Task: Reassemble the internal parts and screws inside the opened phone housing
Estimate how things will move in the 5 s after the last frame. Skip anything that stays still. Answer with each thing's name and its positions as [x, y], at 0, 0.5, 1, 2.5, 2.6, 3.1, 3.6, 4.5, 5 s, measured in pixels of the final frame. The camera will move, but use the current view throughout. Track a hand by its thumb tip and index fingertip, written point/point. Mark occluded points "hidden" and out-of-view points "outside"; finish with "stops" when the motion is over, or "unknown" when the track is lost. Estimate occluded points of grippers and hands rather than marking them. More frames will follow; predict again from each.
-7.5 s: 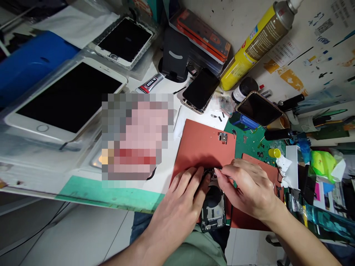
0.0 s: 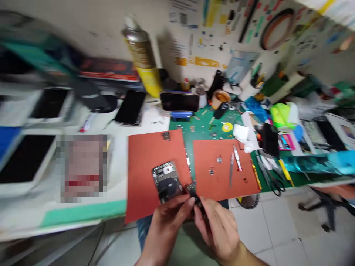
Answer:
opened phone housing: [168, 184] [168, 184] [168, 184] [163, 191] [164, 191] [153, 196] [157, 193] stops
phone logic board: [195, 197] [182, 204] [195, 202] [198, 164] [199, 163] [201, 165] [165, 199] [163, 197] [161, 199]
left hand: [194, 201]/[197, 199] [170, 209]/[175, 210] [136, 186]/[159, 170] [129, 182]/[167, 172] [130, 183]/[168, 173] [115, 202]/[140, 183] [144, 219]/[150, 210] [144, 190]/[147, 173] [143, 190]/[148, 174]
right hand: [199, 212]/[199, 200] [184, 215]/[184, 211] [196, 215]/[196, 212] [222, 155]/[222, 156] [207, 165]/[208, 165] [200, 170]/[203, 170] [171, 208]/[169, 204] [170, 204]/[165, 200] [168, 203]/[165, 201]

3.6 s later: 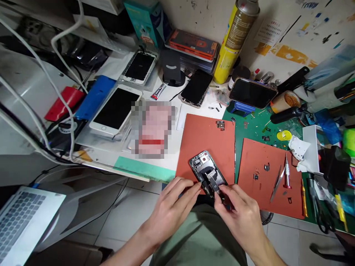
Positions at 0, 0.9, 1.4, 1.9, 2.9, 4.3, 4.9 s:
phone logic board: [212, 183] [209, 180] [205, 181] [208, 183] [205, 181] [205, 178] [201, 176]
left hand: [193, 193]/[202, 188] [197, 167]/[204, 152] [195, 167]/[205, 154] [194, 168]/[207, 154] [202, 163]/[209, 157] [195, 165]/[208, 152] [198, 165]/[208, 153]
right hand: [220, 195]/[217, 190] [217, 190]/[213, 184] [215, 188]/[210, 185] [221, 188]/[216, 183] [215, 186]/[211, 185] [215, 188]/[210, 181] [214, 190]/[208, 184]

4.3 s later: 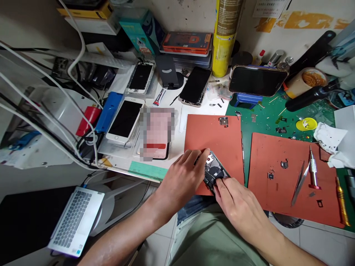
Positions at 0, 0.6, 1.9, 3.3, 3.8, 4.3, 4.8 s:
left hand: [199, 165]/[211, 152] [202, 165]/[211, 152] [203, 167]/[213, 153] [201, 168]/[213, 153] [188, 173]/[197, 158] [190, 177]/[198, 167] [189, 178]/[197, 168]
right hand: [221, 189]/[216, 182] [221, 190]/[215, 185] [225, 190]/[218, 187] [218, 190]/[212, 183] [216, 188]/[214, 180] [213, 189]/[214, 183] [213, 188]/[214, 182]

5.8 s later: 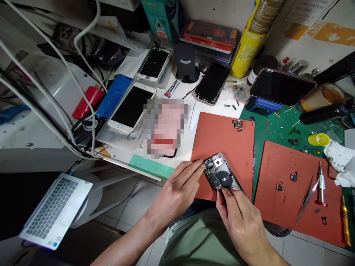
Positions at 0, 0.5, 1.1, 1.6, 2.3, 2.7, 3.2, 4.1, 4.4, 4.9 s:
left hand: [194, 178]/[208, 168] [193, 177]/[209, 168] [193, 177]/[210, 168] [194, 178]/[211, 168] [193, 177]/[209, 168] [194, 177]/[210, 167] [194, 178]/[210, 168] [194, 177]/[210, 168] [194, 178]/[210, 168] [197, 189]/[213, 182]
right hand: [221, 194]/[223, 189] [220, 194]/[223, 189] [220, 194]/[223, 189] [220, 194]/[222, 188] [220, 195]/[224, 190] [219, 194]/[223, 191] [220, 194]/[224, 190] [229, 199]/[223, 189] [231, 197]/[226, 189] [233, 202]/[226, 195]

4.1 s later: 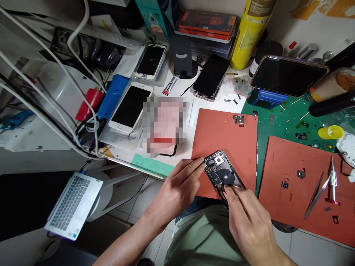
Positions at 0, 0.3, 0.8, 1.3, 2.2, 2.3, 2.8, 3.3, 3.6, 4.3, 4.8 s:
opened phone housing: [224, 175] [223, 175] [224, 176] [223, 178] [232, 210] [236, 215] [236, 205] [236, 203] [236, 202] [236, 200] [238, 199]
phone logic board: [216, 178] [216, 179] [218, 181] [216, 180] [222, 205] [225, 207] [227, 204] [227, 204] [227, 202] [227, 199] [228, 197]
left hand: [194, 175]/[210, 166] [195, 175]/[210, 166] [197, 187]/[213, 179] [206, 192]/[221, 185] [234, 211]/[231, 191] [238, 217]/[235, 195] [234, 210]/[230, 207] [230, 205]/[230, 189] [235, 207]/[233, 190] [241, 212]/[233, 192] [235, 210]/[234, 191]
right hand: [231, 197]/[224, 186] [233, 194]/[227, 187] [235, 200]/[227, 192] [229, 204]/[241, 185] [240, 217]/[251, 191] [240, 213]/[246, 188] [239, 228]/[242, 220] [238, 224]/[238, 221] [238, 220]/[243, 220] [241, 219]/[243, 216] [241, 217]/[242, 215]

